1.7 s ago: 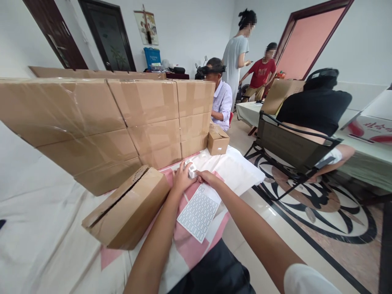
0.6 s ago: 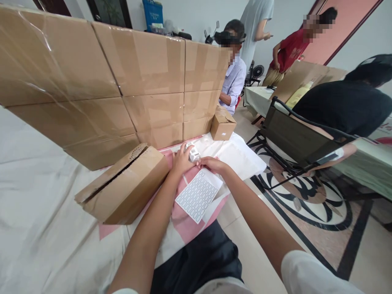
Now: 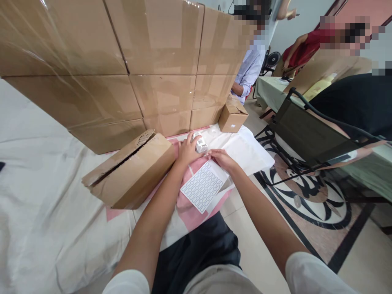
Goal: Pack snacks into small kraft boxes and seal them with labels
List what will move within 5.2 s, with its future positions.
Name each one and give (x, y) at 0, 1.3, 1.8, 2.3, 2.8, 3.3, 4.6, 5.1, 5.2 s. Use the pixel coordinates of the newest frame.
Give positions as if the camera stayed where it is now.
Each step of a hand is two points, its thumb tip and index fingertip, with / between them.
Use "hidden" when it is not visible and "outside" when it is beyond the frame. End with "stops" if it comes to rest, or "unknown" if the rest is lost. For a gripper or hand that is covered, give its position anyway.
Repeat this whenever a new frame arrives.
left hand: (206, 153)/(201, 137) (204, 152)/(201, 137) (204, 152)/(200, 135) (205, 151)/(199, 134) (205, 152)/(200, 134) (204, 152)/(200, 135) (203, 154)/(200, 135) (206, 146)/(206, 149) (207, 146)/(207, 149)
right hand: (208, 154)/(210, 159) (210, 148)/(209, 157) (208, 149)/(210, 158) (206, 150)/(210, 158) (207, 150)/(210, 158) (206, 150)/(210, 159) (209, 150)/(211, 159) (206, 151)/(205, 156) (207, 151)/(205, 152)

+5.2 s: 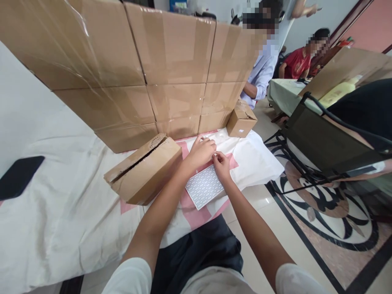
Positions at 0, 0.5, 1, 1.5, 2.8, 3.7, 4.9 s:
long kraft box with torn top: (145, 170) (145, 170) (157, 168) (157, 168) (155, 162) (154, 163) (150, 163)
strip of clear tape: (214, 154) (199, 162) (144, 155) (142, 157) (144, 156) (147, 152) (144, 154)
left hand: (213, 150)/(214, 153) (174, 175)/(176, 175) (128, 170)/(132, 155) (129, 169)/(131, 157) (141, 159)/(135, 159) (151, 158)/(139, 151) (203, 195)/(202, 185)
right hand: (213, 155)/(211, 156) (218, 155)/(217, 153) (216, 154)/(212, 149) (228, 141)/(224, 138) (166, 147)/(160, 147) (165, 147)/(162, 147) (162, 144)/(159, 143)

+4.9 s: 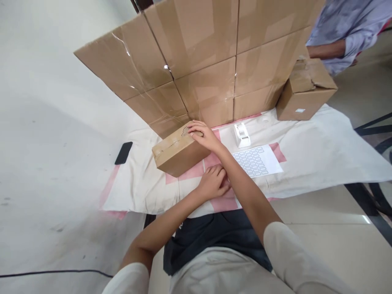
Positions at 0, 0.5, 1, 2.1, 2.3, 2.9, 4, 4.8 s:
white sheet of labels: (257, 162) (257, 162) (236, 165) (236, 160) (236, 160) (235, 162) (236, 160) (249, 161)
left hand: (230, 186)/(230, 175) (215, 181)/(213, 176) (241, 158)/(236, 151) (239, 152)/(232, 147) (238, 152)/(233, 149) (237, 152)/(233, 151) (233, 149)/(232, 149) (231, 147)/(229, 149)
right hand: (189, 134)/(186, 133) (230, 142)/(230, 145) (244, 140)/(247, 147) (238, 149)/(241, 153) (236, 149)/(247, 151) (235, 149)/(250, 149) (235, 146)/(247, 150) (261, 146)/(262, 145)

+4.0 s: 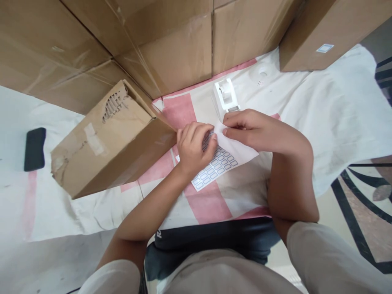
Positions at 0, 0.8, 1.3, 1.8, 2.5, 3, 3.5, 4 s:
long kraft box with torn top: (110, 141) (110, 141) (110, 141) (119, 140) (127, 153) (131, 150) (131, 145) hidden
white sheet of labels: (220, 158) (238, 148) (251, 152) stops
small white label sticker: hidden (205, 134) (211, 131) (212, 124) (174, 144) (175, 146) hidden hidden
left hand: (215, 134)/(213, 132) (212, 133)/(209, 133) (210, 137)/(208, 131) (104, 118)/(94, 101) (149, 142)/(143, 116) (149, 139)/(144, 114) unknown
right hand: (218, 133)/(239, 138) (258, 123)/(259, 121) (219, 130)/(220, 137) (219, 125)/(213, 125) (184, 146)/(178, 145) (177, 198)/(185, 196) (166, 183)/(151, 127) unknown

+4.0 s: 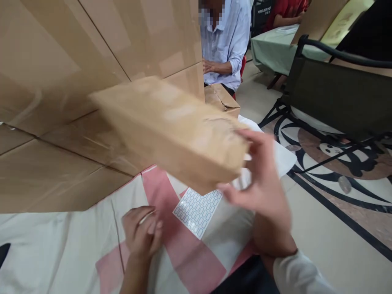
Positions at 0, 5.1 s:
long kraft box with torn top: (178, 132) (236, 128)

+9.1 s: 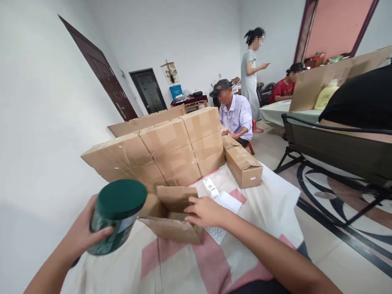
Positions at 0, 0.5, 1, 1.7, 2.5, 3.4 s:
green snack canister: (116, 216) (167, 206) (148, 218) (170, 229) (174, 229) (161, 237)
open kraft box: (171, 216) (187, 217) (168, 243) (162, 245) (163, 242) (160, 245)
left hand: (112, 219)/(108, 193) (173, 217)/(166, 188) (157, 229)/(146, 197) (175, 240)/(168, 212) (170, 229)/(171, 224) (90, 285)/(129, 242)
right hand: (186, 222)/(189, 217) (196, 220)/(195, 211) (186, 221)/(187, 216) (193, 209)/(192, 206) (193, 207)/(192, 203) (182, 221)/(174, 216)

